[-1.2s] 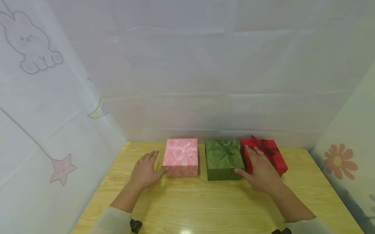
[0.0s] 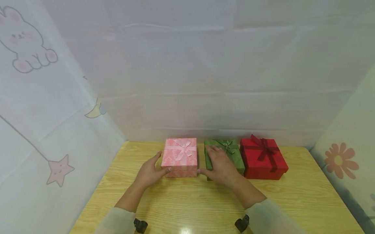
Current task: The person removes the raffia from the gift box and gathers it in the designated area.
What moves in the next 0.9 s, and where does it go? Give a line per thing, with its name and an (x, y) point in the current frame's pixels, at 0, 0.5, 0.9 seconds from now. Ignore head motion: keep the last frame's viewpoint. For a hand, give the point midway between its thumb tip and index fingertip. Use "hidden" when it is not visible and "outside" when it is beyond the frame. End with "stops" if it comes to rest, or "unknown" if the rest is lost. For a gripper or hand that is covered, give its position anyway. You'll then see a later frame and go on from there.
right hand: (198, 158) (190, 159) (190, 161)

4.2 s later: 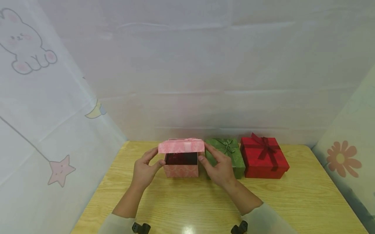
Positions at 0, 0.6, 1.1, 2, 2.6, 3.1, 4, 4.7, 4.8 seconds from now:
pink gift box lid: (182, 145) (182, 147) (183, 148) (179, 149) (176, 151) (171, 153) (162, 154) (155, 156) (154, 157)
left hand: (158, 154) (156, 151) (157, 152) (156, 157) (154, 159) (150, 160) (141, 163) (133, 166) (131, 166)
right hand: (197, 150) (196, 153) (195, 154) (190, 158) (187, 160) (182, 161) (173, 162) (165, 165) (164, 166)

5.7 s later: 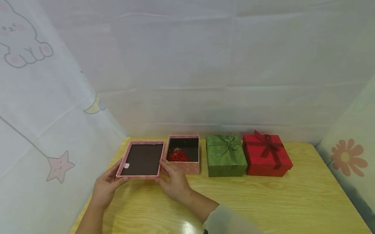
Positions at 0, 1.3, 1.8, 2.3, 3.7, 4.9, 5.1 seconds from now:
pink gift box lid: (142, 160) (146, 172) (147, 172) (147, 170) (149, 163) stops
left hand: (120, 170) (125, 176) (127, 177) (128, 176) (130, 170) (135, 162) (138, 160)
right hand: (153, 170) (155, 181) (156, 180) (154, 181) (155, 178) (172, 155) (172, 155)

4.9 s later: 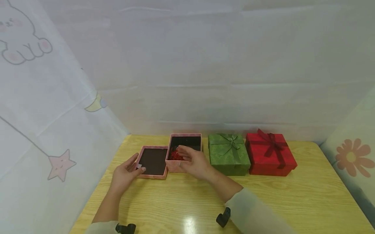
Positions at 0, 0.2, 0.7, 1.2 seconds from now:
left hand: (136, 161) (140, 159) (149, 155) (158, 152)

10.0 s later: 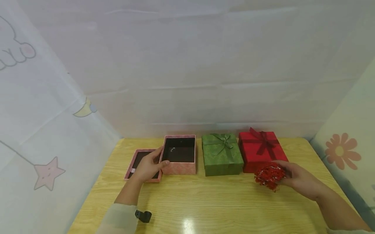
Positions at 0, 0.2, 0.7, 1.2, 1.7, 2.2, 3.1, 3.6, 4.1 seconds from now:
red raffia bunch: (270, 176) (275, 177) (286, 179) (296, 175) (304, 173) stops
left hand: (161, 153) (161, 153) (161, 153) (162, 153) (162, 153) (161, 154) (167, 151) (176, 152) (182, 154)
right hand: (265, 172) (271, 173) (284, 176) (295, 173) (303, 170) (302, 172) (298, 161) (281, 156) (255, 155)

